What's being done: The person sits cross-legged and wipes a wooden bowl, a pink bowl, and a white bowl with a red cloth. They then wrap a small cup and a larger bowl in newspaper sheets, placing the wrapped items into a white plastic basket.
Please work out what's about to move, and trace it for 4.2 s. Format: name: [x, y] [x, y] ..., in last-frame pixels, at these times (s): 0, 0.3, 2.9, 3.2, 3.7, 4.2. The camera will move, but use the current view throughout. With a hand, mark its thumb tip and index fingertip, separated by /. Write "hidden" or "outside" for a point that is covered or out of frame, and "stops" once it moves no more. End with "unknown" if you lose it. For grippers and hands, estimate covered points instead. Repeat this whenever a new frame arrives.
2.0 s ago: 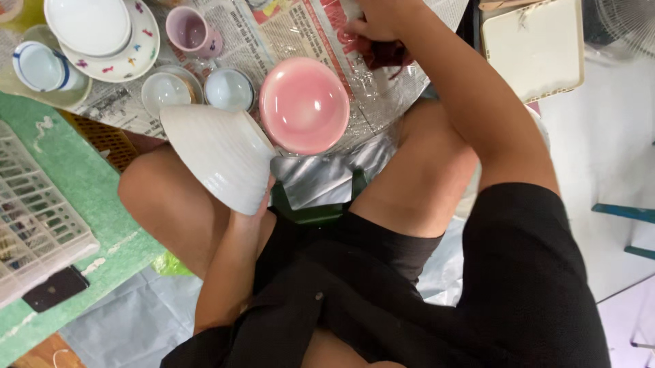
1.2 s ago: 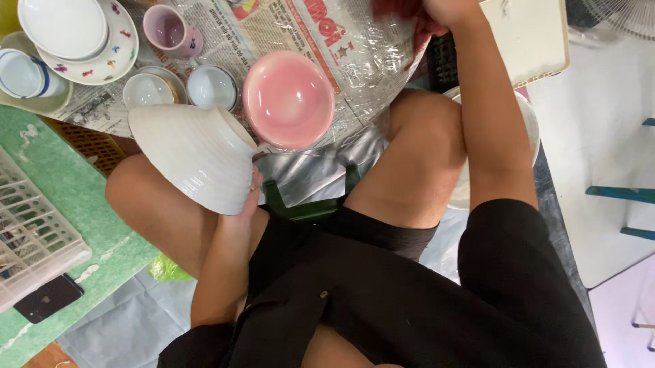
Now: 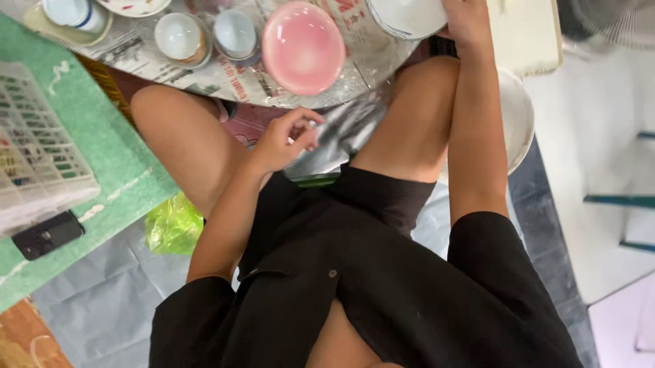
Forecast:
large white ribbed bowl: [407, 10] [398, 3] [375, 3] stops
newspaper sheet: hidden hidden outside [269, 126] [334, 106] [305, 126]
left hand: [319, 135]/[322, 121] [320, 141]/[319, 126] outside [241, 149]/[236, 150] [282, 140]/[273, 135] [278, 138]/[277, 128]
right hand: outside [420, 4]/outside [230, 198]/[212, 172] [283, 146]/[267, 135] [341, 95]/[343, 82] [317, 118]/[317, 100]

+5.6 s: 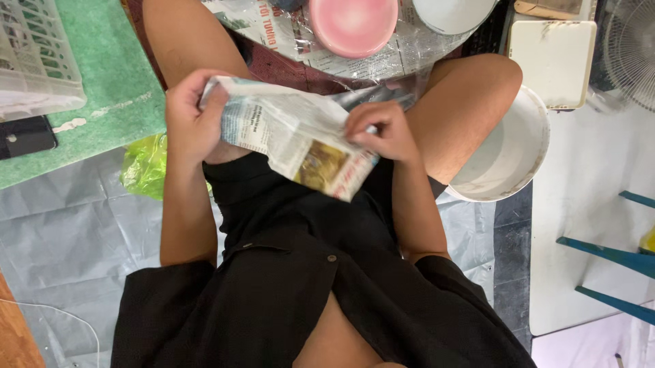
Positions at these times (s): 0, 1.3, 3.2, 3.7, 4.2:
newspaper sheet: [297, 133] [206, 110] [192, 156] [160, 142] [187, 132]
left hand: [227, 87]/[233, 84] [152, 128]/[151, 129] [172, 105]/[159, 102] [186, 84]/[150, 71] [164, 72]/[115, 59]
right hand: [355, 140]/[354, 137] [226, 123]/[211, 79] unknown

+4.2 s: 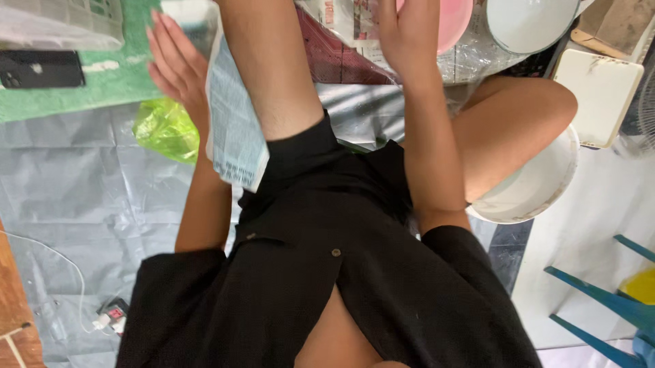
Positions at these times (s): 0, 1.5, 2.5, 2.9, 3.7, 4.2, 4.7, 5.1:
newspaper sheet: [231, 112] [244, 107] [264, 103] [271, 120] [299, 142] [288, 147] [292, 131] [301, 135]
small white cup with blue pattern: hidden [280, 93] hidden hidden [275, 126] [284, 138] [287, 128] [300, 131]
left hand: [220, 44]/[173, 21] [204, 82]/[169, 59] [248, 110]/[235, 83] [258, 114]/[254, 55] [262, 127]/[271, 114] [273, 136]/[278, 120] [278, 129]/[282, 102] [300, 156]/[315, 93]

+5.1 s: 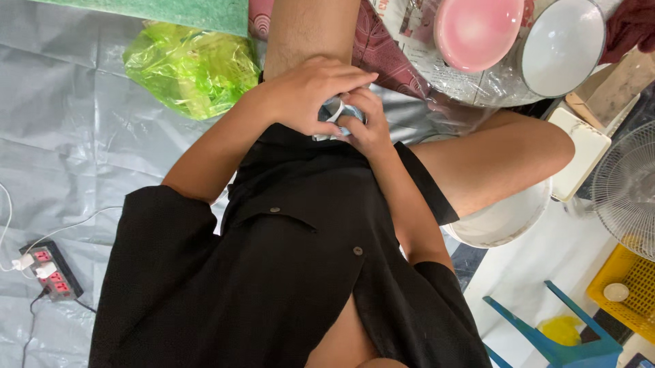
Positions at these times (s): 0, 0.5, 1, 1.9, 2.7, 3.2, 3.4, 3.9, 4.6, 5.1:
newspaper sheet: [338, 114] [334, 136] [338, 139] [329, 101] [316, 78] [299, 84] [315, 110] [311, 98] [300, 98] [327, 83]
small white cup with blue pattern: [338, 110] [334, 134] [337, 137] [323, 104] [322, 78] [315, 82] [311, 76] [314, 88] [316, 91] [314, 105]
left hand: [335, 136]/[373, 76] [342, 163]/[364, 100] [331, 177]/[353, 107] [329, 142]/[314, 72] [307, 126]/[287, 116] [295, 133]/[296, 128] [305, 139]/[308, 132] [292, 172]/[306, 138] [286, 46]/[286, 41] [312, 83]/[300, 74]
right hand: [330, 128]/[344, 122] [330, 150]/[346, 146] [327, 164]/[344, 143] [360, 111]/[366, 101] [339, 72]/[332, 51] [333, 70]/[319, 51] [330, 71]/[319, 44] [332, 83]/[323, 60] [333, 88]/[329, 63] [323, 98]/[322, 85]

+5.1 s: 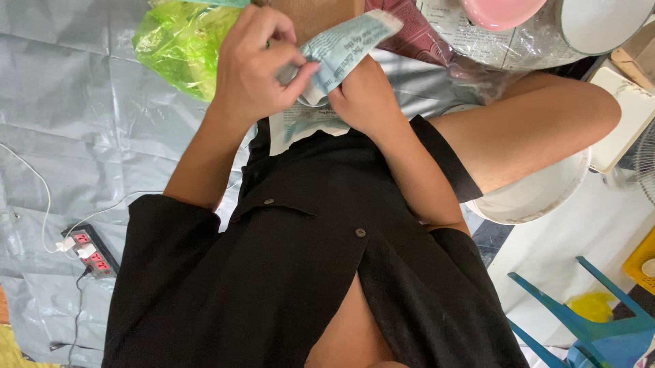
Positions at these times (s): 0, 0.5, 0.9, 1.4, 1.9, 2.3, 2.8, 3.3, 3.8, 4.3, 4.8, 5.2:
newspaper sheet: [330, 63] [336, 65] [330, 69] [314, 98] [326, 91] [318, 91] [312, 87] [309, 63] [310, 56] [307, 62] [304, 60] [312, 55]
small white cup with blue pattern: [317, 87] [316, 78] [322, 83] [313, 78] [320, 78] [323, 84] [314, 83] [309, 67] [310, 60] [309, 64] [306, 61] [314, 57]
left hand: [313, 64]/[298, 55] [308, 55]/[312, 40] [311, 62]/[315, 47] [320, 57]/[329, 40] [323, 60]/[325, 54] [315, 66]/[330, 63] [306, 94]/[322, 74] [305, 93]/[293, 92] [292, 49]/[274, 63] [269, 54]/[266, 12] [279, 62]/[276, 45] [283, 46]/[275, 45]
right hand: [327, 79]/[326, 65] [358, 50]/[369, 19] [349, 61]/[353, 54] [328, 135]/[322, 77] [368, 85]/[364, 82] [316, 72]/[363, 27] [320, 66]/[332, 11] [331, 60]/[334, 14] [312, 88]/[320, 38] [317, 96]/[304, 71] [318, 100]/[307, 57] [319, 91]/[307, 68]

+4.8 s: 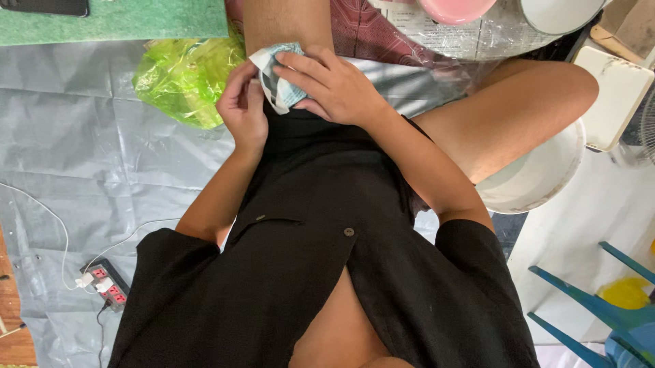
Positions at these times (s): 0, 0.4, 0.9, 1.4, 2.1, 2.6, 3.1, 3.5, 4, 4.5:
newspaper sheet: [278, 76] [284, 70] [286, 85] [304, 99] [318, 171] [308, 173] [387, 120] outside outside outside
small white cup with blue pattern: [280, 77] [286, 72] [286, 88] [305, 103] [318, 171] [308, 173] [387, 120] outside hidden hidden
left hand: [257, 81]/[253, 66] [257, 66]/[250, 66] [280, 98]/[265, 63] [291, 83]/[298, 67] [325, 147]/[343, 142] [310, 137]/[315, 117] [413, 85]/[426, 68] outside outside outside
right hand: [296, 111]/[277, 72] [296, 102]/[279, 82] [294, 123]/[297, 99] [305, 150]/[305, 121] [336, 201]/[319, 197] [330, 195]/[313, 189] [388, 154]/[388, 133] [490, 43]/[491, 15] unknown

